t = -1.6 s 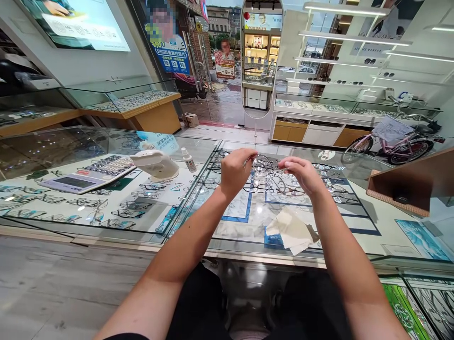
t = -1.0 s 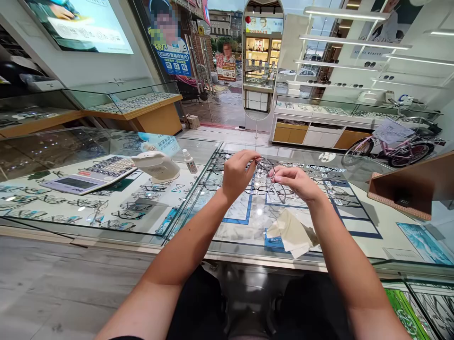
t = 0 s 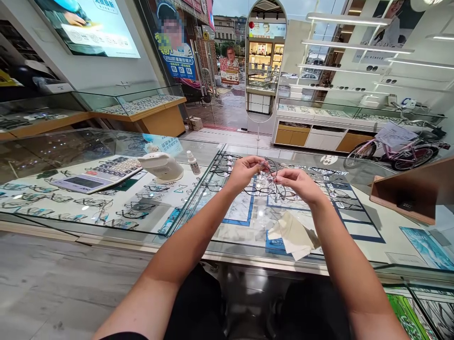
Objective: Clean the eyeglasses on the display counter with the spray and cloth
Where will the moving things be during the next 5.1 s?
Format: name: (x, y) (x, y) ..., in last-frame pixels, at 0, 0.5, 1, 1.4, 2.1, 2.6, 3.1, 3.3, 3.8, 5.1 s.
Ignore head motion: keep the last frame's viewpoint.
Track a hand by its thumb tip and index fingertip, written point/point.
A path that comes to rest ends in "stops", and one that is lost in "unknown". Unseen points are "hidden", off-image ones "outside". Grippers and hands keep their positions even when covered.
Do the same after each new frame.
black round eyeglasses: (273, 178) (276, 165) (270, 166) (230, 166) (226, 168) (229, 165) (266, 156) (274, 164) (272, 169) (264, 161)
left hand: (268, 163)/(265, 164) (277, 171)/(275, 175) (264, 166)/(263, 169) (222, 171)/(226, 173) (220, 174)/(222, 174) (224, 169)/(225, 170) (267, 158)/(262, 160) (276, 165)/(271, 166) (275, 172)/(269, 173) (265, 163)/(262, 164)
right hand: (276, 179)/(275, 182) (277, 169)/(279, 172) (277, 171)/(283, 179) (288, 165)/(302, 180) (297, 157)/(297, 179) (300, 155)/(299, 177) (291, 159)/(294, 178) (279, 166)/(281, 172) (274, 171)/(276, 174) (273, 175)/(264, 165)

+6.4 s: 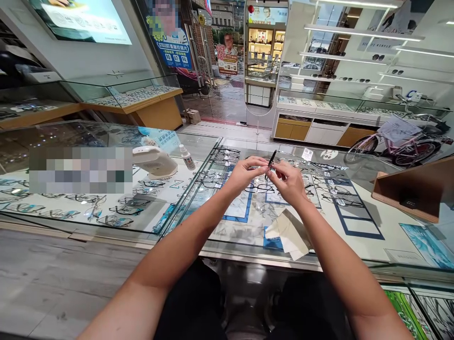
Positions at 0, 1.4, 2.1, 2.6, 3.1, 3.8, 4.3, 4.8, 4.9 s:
black round eyeglasses: (272, 163) (287, 156) (288, 154) (283, 158) (271, 168) (284, 159) (287, 156) stops
small spray bottle: (187, 158) (182, 147) (242, 161) (252, 162) (251, 165) (258, 170) (197, 140) (185, 150) (186, 151)
left hand: (270, 169)/(267, 169) (191, 143)/(183, 140) (245, 143)/(246, 147) (255, 151)/(260, 152) (255, 152)/(255, 166) (267, 166)/(261, 176) (206, 140)/(203, 139) (192, 152)/(188, 147) (192, 154)/(188, 148)
right hand: (266, 171)/(266, 174) (283, 161)/(278, 157) (284, 160)/(278, 158) (283, 160)/(275, 165) (270, 168)/(265, 175) (283, 159)/(275, 164) (288, 157)/(280, 160) stops

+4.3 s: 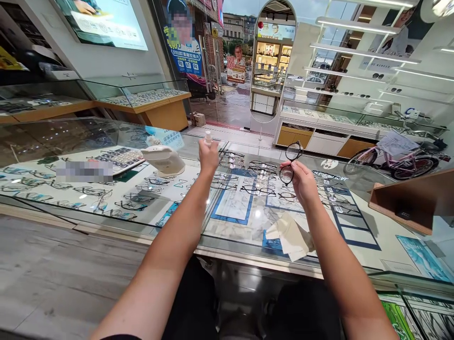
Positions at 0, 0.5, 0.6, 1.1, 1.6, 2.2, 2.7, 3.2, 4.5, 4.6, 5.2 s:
black round eyeglasses: (290, 162) (291, 163) (291, 164) (291, 163) (294, 162) (306, 157) (302, 159) (302, 158) (271, 177) stops
small spray bottle: (208, 143) (194, 152) (195, 152) (196, 154) (196, 155) stops
cream cleaning cloth: (290, 236) (290, 236) (290, 236) (290, 236) (290, 236) (293, 235) (290, 235) (281, 210) (263, 172) (263, 171) (273, 171)
left hand: (216, 143)/(212, 143) (200, 154)/(197, 149) (200, 155)/(197, 150) (201, 158)/(195, 150) (211, 147)/(194, 133) (290, 226)/(291, 218) (283, 223)/(282, 216) (284, 197)/(275, 195) (274, 165)/(263, 162) (274, 165)/(268, 164) (274, 173)/(270, 172)
right hand: (291, 163)/(283, 165) (294, 164)/(286, 166) (294, 164)/(286, 166) (293, 164)/(286, 166) (297, 162)/(289, 165) (308, 155)/(299, 160) (304, 156)/(296, 160) (303, 158)/(295, 162) (271, 177)/(263, 183) stops

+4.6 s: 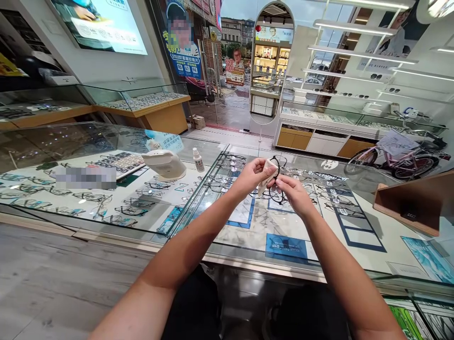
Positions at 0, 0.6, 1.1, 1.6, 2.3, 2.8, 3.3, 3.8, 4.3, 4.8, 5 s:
black round eyeglasses: (275, 179) (275, 182) (272, 184) (276, 182) (276, 181) (274, 183) (273, 184) (280, 177) (286, 170) (283, 172) (281, 172)
cream cleaning cloth: (267, 175) (279, 174) (275, 176) (279, 172) (278, 173) (277, 177) (277, 178) (266, 173) (279, 188) (276, 189) (275, 189)
left hand: (278, 168)/(271, 166) (279, 176)/(274, 175) (273, 163)/(272, 175) (279, 178)/(274, 174) (275, 169)/(272, 173) (272, 164)/(272, 177) (274, 164)/(272, 178) (264, 156)/(267, 164) (281, 173)/(286, 184) (282, 176)/(283, 187) (285, 181)/(284, 186)
right hand: (275, 180)/(267, 186) (275, 181)/(270, 187) (271, 184)/(267, 188) (277, 180)/(271, 186) (276, 180)/(272, 186) (274, 182)/(269, 184) (272, 184)/(268, 185) (282, 176)/(276, 180) (288, 170)/(279, 172) (283, 172)/(276, 174) (282, 173)/(275, 175)

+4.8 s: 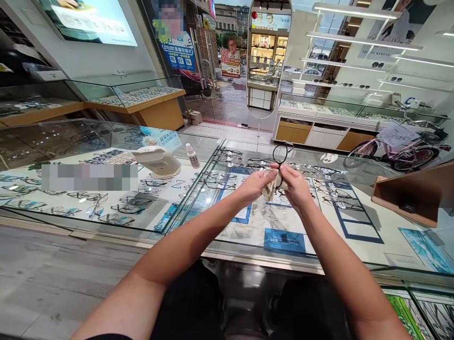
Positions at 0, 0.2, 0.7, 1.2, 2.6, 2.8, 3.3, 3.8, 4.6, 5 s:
left hand: (278, 170)/(279, 182) (281, 176)/(280, 181) (285, 183)/(281, 173) (280, 176)/(281, 177) (281, 175)/(283, 176) (284, 184)/(284, 173) (283, 176)/(284, 177) (282, 173)/(284, 173) (282, 175)/(283, 176) (284, 178)/(282, 175)

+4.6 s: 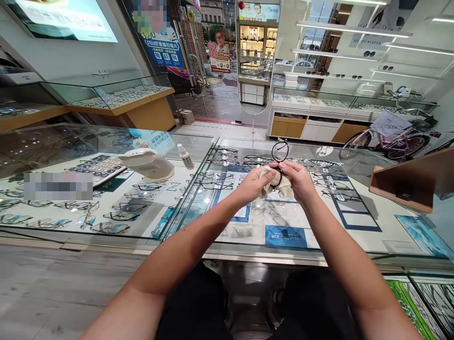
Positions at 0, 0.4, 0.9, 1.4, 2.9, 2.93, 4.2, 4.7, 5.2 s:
black round eyeglasses: (278, 164) (277, 165) (297, 152) (303, 150) (269, 174) (269, 174) (269, 177) stops
cream cleaning cloth: (272, 181) (275, 182) (271, 177) (282, 203) (262, 176) stops
left hand: (280, 172)/(281, 172) (282, 174)/(280, 171) (274, 164)/(276, 174) (290, 195)/(290, 191) (268, 164)/(269, 161) (268, 163)/(268, 160) (271, 171)/(268, 170) (271, 175)/(268, 170) (271, 162)/(265, 171)
right hand: (279, 164)/(274, 165) (277, 165)/(275, 169) (299, 152)/(294, 154) (307, 149)/(300, 151) (276, 168)/(276, 171) (275, 168)/(276, 173) (270, 175)/(269, 177) stops

